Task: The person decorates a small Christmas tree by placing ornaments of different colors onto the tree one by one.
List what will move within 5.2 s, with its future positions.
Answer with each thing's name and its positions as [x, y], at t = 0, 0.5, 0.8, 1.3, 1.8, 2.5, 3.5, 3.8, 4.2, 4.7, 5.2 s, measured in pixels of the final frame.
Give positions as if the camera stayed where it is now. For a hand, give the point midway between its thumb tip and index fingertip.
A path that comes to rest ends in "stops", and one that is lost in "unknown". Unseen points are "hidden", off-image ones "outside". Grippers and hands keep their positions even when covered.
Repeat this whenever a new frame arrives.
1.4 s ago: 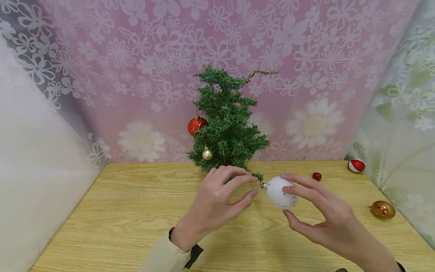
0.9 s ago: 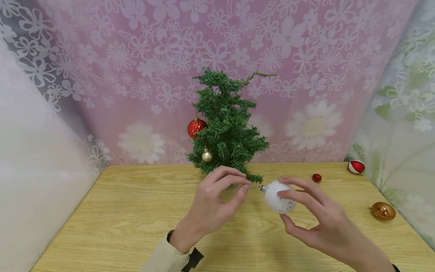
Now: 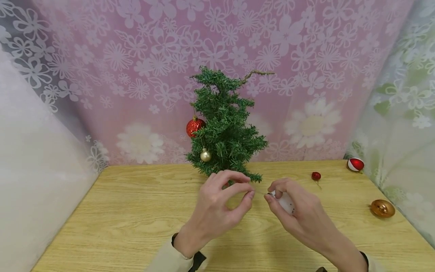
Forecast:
white ball ornament: [283, 202] [271, 202] [252, 200] [243, 195] [242, 183] [242, 156] [235, 157] [236, 160] [235, 159] stops
left hand: [258, 192] [252, 191] [245, 189] [240, 182] [240, 163] [238, 132] [243, 133] [242, 133] [240, 129] [246, 124] [242, 124]
right hand: [274, 198] [266, 192] [262, 190] [258, 183] [256, 159] [255, 130] [248, 129] [248, 130] [264, 135] [307, 145] [335, 155]

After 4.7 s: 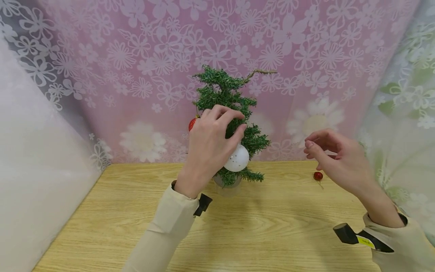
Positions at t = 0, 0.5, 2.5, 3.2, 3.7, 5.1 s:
white ball ornament: [237, 158] [234, 158] [187, 149] hidden hidden hidden
shiny copper ball ornament: [385, 209] [385, 209] hidden [345, 173] [325, 167] [298, 172]
small green Christmas tree: [228, 129] [228, 129] [221, 131] [220, 132] [220, 132] [224, 131]
left hand: [248, 123] [244, 123] [202, 123] [195, 122] [195, 121] [197, 118]
right hand: [309, 144] [337, 155] unknown

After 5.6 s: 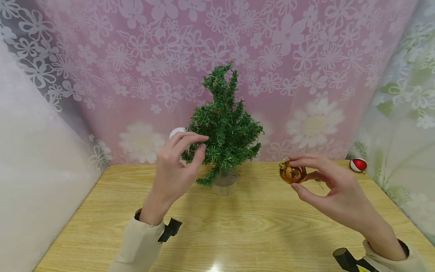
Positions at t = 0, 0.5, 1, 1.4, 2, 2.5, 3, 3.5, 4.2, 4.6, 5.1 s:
shiny copper ball ornament: [293, 172] [280, 177] [268, 187] [265, 190] [271, 191] [278, 197] [275, 203] [260, 208] [242, 180] [235, 161] [232, 150]
left hand: [211, 143] [238, 173] [251, 181] [252, 182] [251, 186] [246, 189] [249, 194] [244, 192] [237, 159] [230, 137] [223, 125]
right hand: [297, 177] [284, 182] [273, 192] [269, 196] [271, 198] [268, 201] [261, 202] [261, 192] [253, 162] [245, 141] [234, 126]

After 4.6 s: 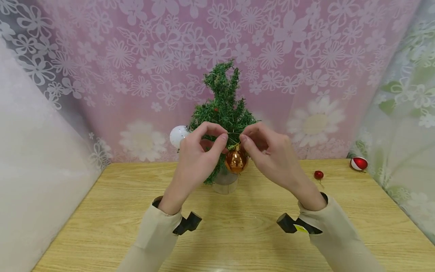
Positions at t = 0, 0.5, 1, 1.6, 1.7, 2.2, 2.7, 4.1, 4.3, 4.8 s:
white ball ornament: [180, 138] [180, 138] [180, 138] [180, 138] [180, 138] [180, 138] [182, 133] [198, 113] [201, 112] [202, 110]
shiny copper ball ornament: [237, 160] [233, 149] [232, 144] [233, 149] [233, 150] [234, 149] [231, 150] [208, 150] stops
small green Christmas tree: [225, 129] [225, 129] [225, 129] [225, 129] [225, 129] [226, 129] [229, 128] [234, 131] stops
left hand: [231, 136] [224, 124] [224, 123] [228, 126] [230, 124] [233, 121] [229, 120] [217, 117] [217, 117] [214, 115]
right hand: [247, 140] [235, 125] [234, 124] [244, 135] [250, 137] [291, 141] [305, 143] [318, 161] [315, 163] [317, 174]

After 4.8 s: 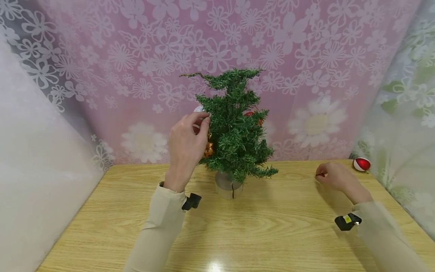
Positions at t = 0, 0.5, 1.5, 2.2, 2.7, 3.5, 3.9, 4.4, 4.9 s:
small red ball ornament: [320, 176] [319, 178] [317, 180] [298, 172] [290, 174] [273, 185] [264, 192] [262, 194] [271, 197]
left hand: [214, 117] [214, 117] [213, 118] [213, 118] [215, 128] [252, 186] [258, 196] [262, 202] [249, 194]
right hand: [320, 177] [322, 179] [318, 182] [306, 174] [304, 178] [291, 192] [282, 198] [274, 201] [277, 205]

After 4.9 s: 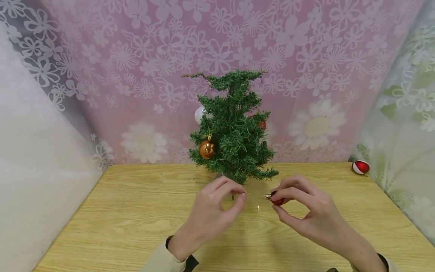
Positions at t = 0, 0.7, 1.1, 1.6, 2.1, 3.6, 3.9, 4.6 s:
small red ball ornament: [277, 198] [280, 201] [284, 201] [280, 202] [278, 205] [247, 204] [244, 199] [237, 165]
left hand: [249, 195] [246, 191] [247, 193] [249, 195] [248, 195] [240, 191] [239, 178] [231, 151]
right hand: [278, 206] [274, 205] [274, 201] [269, 201] [264, 203] [266, 196] [266, 184] [258, 155]

